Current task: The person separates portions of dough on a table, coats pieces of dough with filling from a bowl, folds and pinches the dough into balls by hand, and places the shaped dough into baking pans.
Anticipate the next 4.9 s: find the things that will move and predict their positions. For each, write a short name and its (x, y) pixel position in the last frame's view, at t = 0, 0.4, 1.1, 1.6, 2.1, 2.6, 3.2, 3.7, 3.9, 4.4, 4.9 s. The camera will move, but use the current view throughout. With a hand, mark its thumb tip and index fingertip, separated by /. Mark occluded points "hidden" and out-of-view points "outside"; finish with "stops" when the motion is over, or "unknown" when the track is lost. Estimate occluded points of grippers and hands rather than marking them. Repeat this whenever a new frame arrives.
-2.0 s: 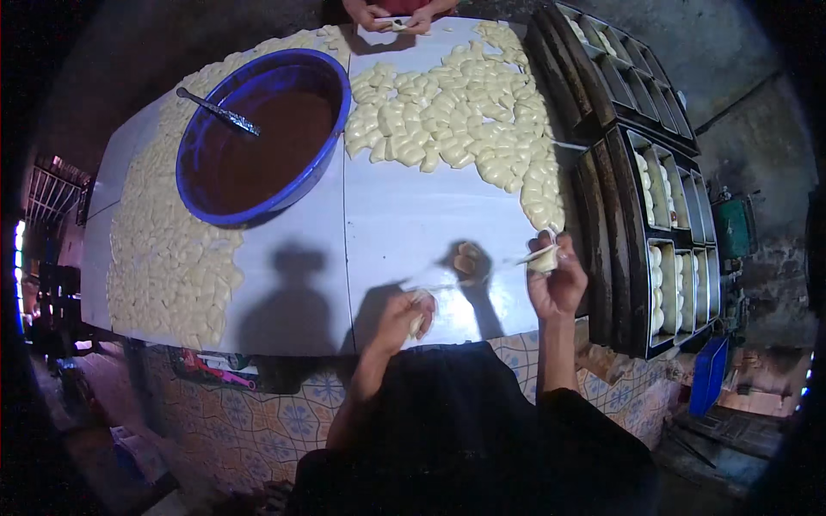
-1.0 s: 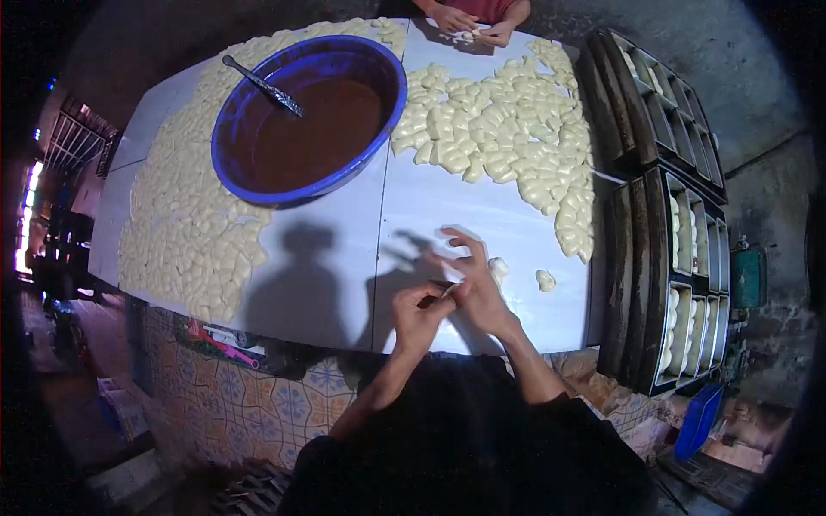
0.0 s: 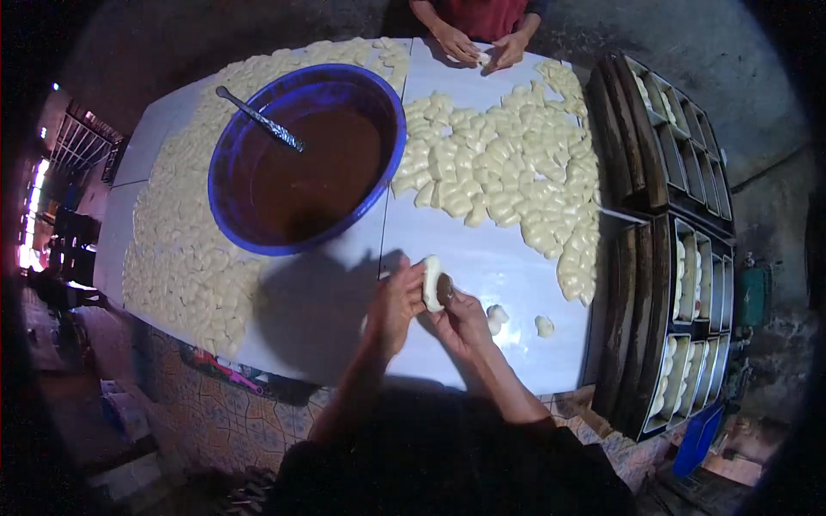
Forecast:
pale dough piece: (432, 284) (459, 328) (506, 337) (505, 342) (503, 346) (503, 346) (503, 346) (503, 346) (503, 346) (503, 346) hidden
pale dough piece: (545, 326) (545, 326) (545, 326) (494, 327) (446, 340) (338, 212) (432, 301) (458, 358) (464, 371) (510, 336) (538, 325)
left hand: (400, 252)/(426, 257) (450, 329)/(451, 314) (467, 343)/(452, 304) (460, 345)/(463, 322) (428, 325)/(438, 321) (353, 157)/(343, 168) (422, 296)/(427, 284) (455, 335)/(455, 340) (464, 354)/(457, 328) (456, 352)/(459, 338) (514, 357)/(524, 324)
right hand: (449, 287)/(438, 281) (464, 327)/(463, 314) (507, 348)/(510, 326) (496, 333)/(502, 314) (429, 340)/(418, 315) (447, 321)/(450, 269) (440, 311)/(439, 290) (464, 345)/(459, 338) (475, 350)/(478, 327) (515, 335)/(515, 324) (545, 324)/(546, 311)

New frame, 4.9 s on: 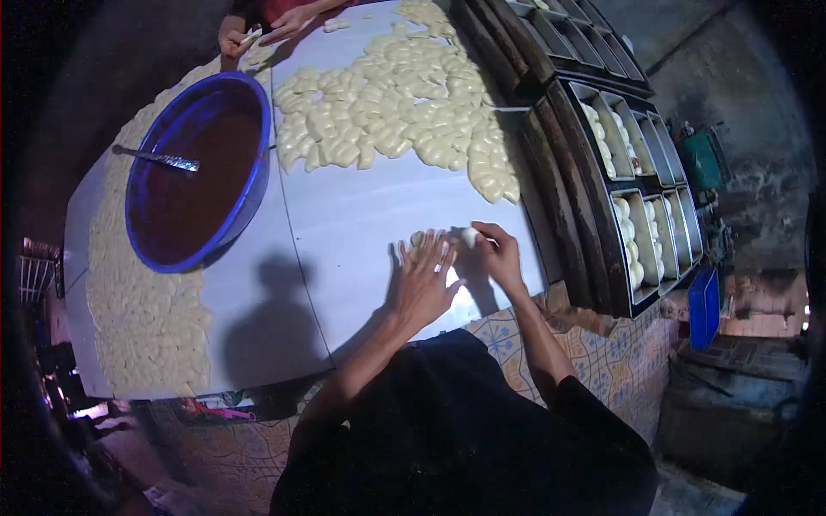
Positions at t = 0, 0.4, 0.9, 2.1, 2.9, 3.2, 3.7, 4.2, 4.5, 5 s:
pale dough piece: (470, 236) (440, 252) hidden hidden hidden hidden hidden hidden hidden hidden
pale dough piece: hidden hidden hidden hidden (499, 236) (386, 283) (357, 292) (244, 204) (284, 222) (376, 279)
left hand: (459, 278)/(452, 240) (336, 303)/(327, 286) (334, 302)/(323, 287) (326, 293)/(317, 282) (372, 277)/(396, 264) (373, 271)/(371, 238) (333, 288)/(348, 273) (238, 160)/(247, 187) (256, 179)/(294, 199) (373, 287)/(368, 268)
right hand: (478, 234)/(474, 222) (439, 262)/(446, 236) (405, 257)/(406, 232) (659, 264)/(672, 243) (484, 270)/(479, 253) (400, 286)/(392, 257) (339, 300)/(327, 269) (368, 240)/(356, 203) (357, 231)/(348, 214) (382, 277)/(375, 263)

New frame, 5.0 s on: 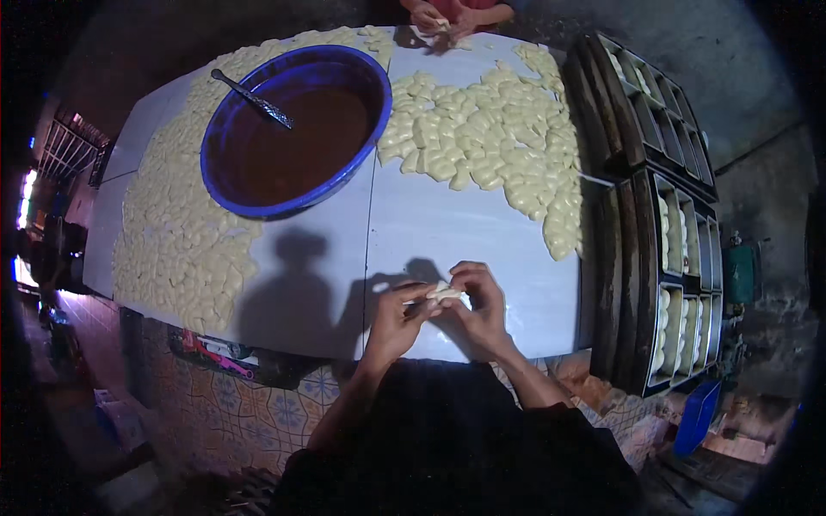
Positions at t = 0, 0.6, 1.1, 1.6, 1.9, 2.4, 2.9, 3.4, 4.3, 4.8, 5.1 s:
pale dough piece: (444, 294) (462, 328) (486, 280) stops
pale dough piece: hidden hidden (554, 249) (452, 296) (446, 295) (349, 175) (432, 260) (450, 311) (477, 290) stops
left hand: (437, 300)/(437, 281) (459, 310)/(461, 292) (431, 286)/(432, 278) (447, 297)/(446, 285) (406, 288)/(435, 275) (338, 129)/(330, 160) (416, 257)/(425, 245) (456, 300)/(451, 300) (447, 287)/(442, 284) (445, 288)/(447, 271) (437, 286)/(439, 276)
right hand: (449, 294)/(449, 280) (459, 319)/(451, 294) (550, 256)/(559, 252) (456, 294)/(453, 284) (434, 302)/(420, 265) (453, 275)/(449, 231) (439, 279)/(437, 259) (456, 313)/(454, 297) (523, 264)/(531, 251) (454, 293)/(453, 278) (441, 287)/(429, 273)

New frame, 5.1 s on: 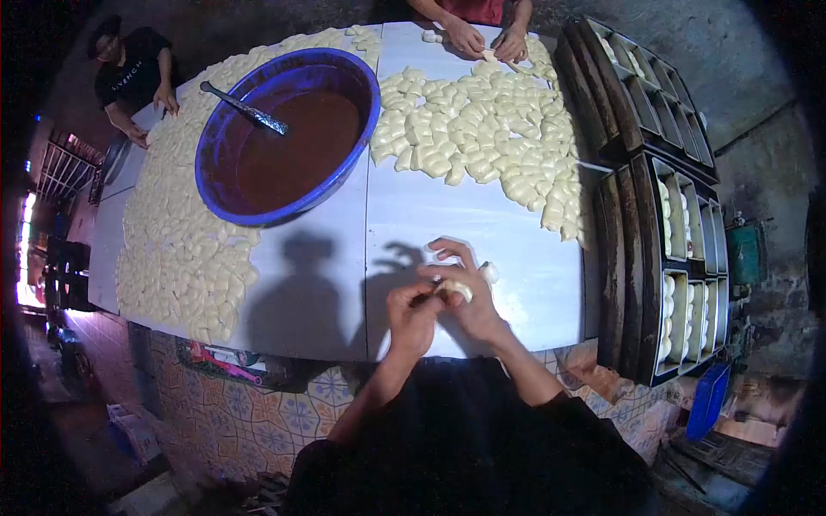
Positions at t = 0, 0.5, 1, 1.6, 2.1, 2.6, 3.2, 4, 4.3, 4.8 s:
pale dough piece: (454, 292) (446, 271) (454, 267) (341, 157) (433, 281) (474, 327) (505, 291) stops
pale dough piece: hidden hidden hidden hidden hidden hidden hidden (473, 295) (453, 289) (430, 237)
left hand: (436, 285)/(437, 275) (439, 271)/(440, 263) (374, 267)/(442, 250) (339, 153)/(331, 163) (431, 294)/(432, 265) (473, 315)/(466, 306) (438, 288)/(437, 279) (463, 288)/(450, 250) (445, 296)/(437, 274) (322, 236)/(410, 210)
right hand: (439, 286)/(427, 272) (451, 268)/(442, 253) (439, 297)/(429, 248) (440, 264)/(449, 219) (445, 295)/(444, 277) (479, 308)/(478, 290) (569, 262)/(578, 253) (477, 309)/(484, 273) (447, 292)/(449, 271) (437, 278)/(434, 217)

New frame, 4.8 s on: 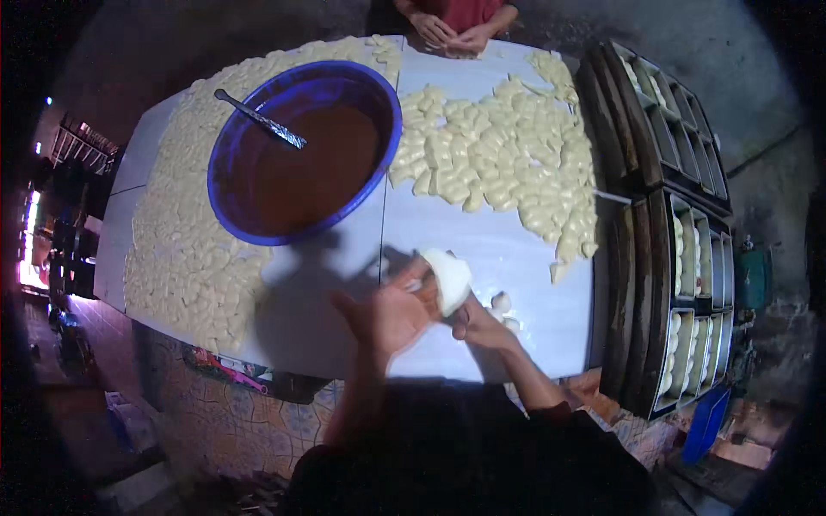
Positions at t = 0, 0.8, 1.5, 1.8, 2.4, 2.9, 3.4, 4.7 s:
pale dough piece: (447, 279) (423, 281) (482, 355) (508, 332) stops
pale dough piece: (558, 272) (558, 272) (558, 272) (558, 272) (561, 271) (452, 313) (328, 189) (487, 348)
left hand: (338, 272)/(426, 247) (372, 263)/(416, 263) (479, 340)/(471, 333) (483, 342)/(478, 316) (472, 314)/(469, 299) (440, 314)/(443, 308) (291, 181)/(316, 181) (484, 334)/(482, 329)
right hand: (451, 317)/(449, 251) (441, 293)/(438, 279) (484, 338)/(480, 327) (504, 335)/(499, 317) (548, 271)/(551, 264) (464, 297)/(453, 283) (460, 323)/(455, 256) (495, 337)/(494, 320)

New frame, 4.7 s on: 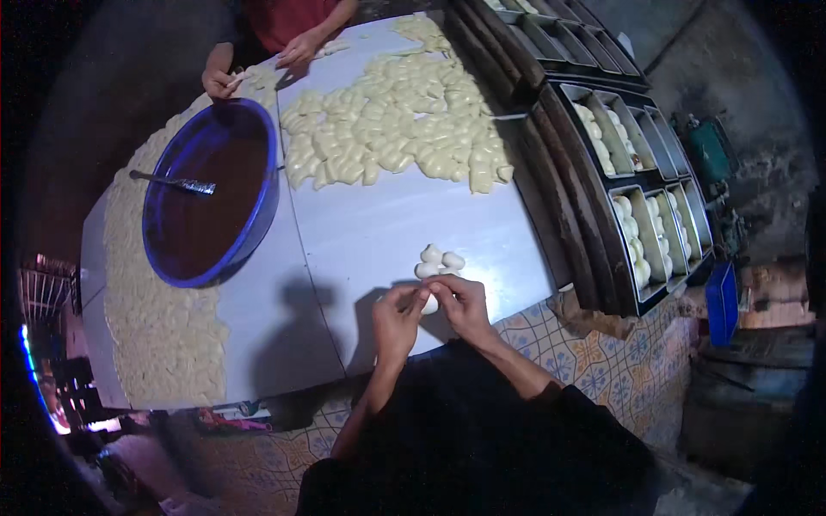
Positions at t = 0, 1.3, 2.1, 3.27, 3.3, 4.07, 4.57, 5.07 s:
pale dough piece: (429, 302) (452, 226) stops
pale dough piece: hidden (406, 275) (261, 225) (430, 299) (432, 300) (451, 232) stops
pale dough piece: hidden hidden hidden hidden hidden (483, 176) (376, 289) (293, 328)
left hand: (420, 289)/(417, 286) (401, 278)/(398, 268) (238, 203)/(236, 211) (423, 290)/(410, 267) (427, 290)/(412, 264) (360, 278)/(360, 271) (395, 299)/(368, 259) (285, 317)/(293, 307)
right hand: (429, 287)/(423, 271) (404, 264)/(396, 255) (353, 280)/(346, 228) (429, 281)/(421, 272) (429, 286)/(418, 280) (470, 182)/(481, 174) (382, 290)/(387, 276) (399, 238)/(395, 224)

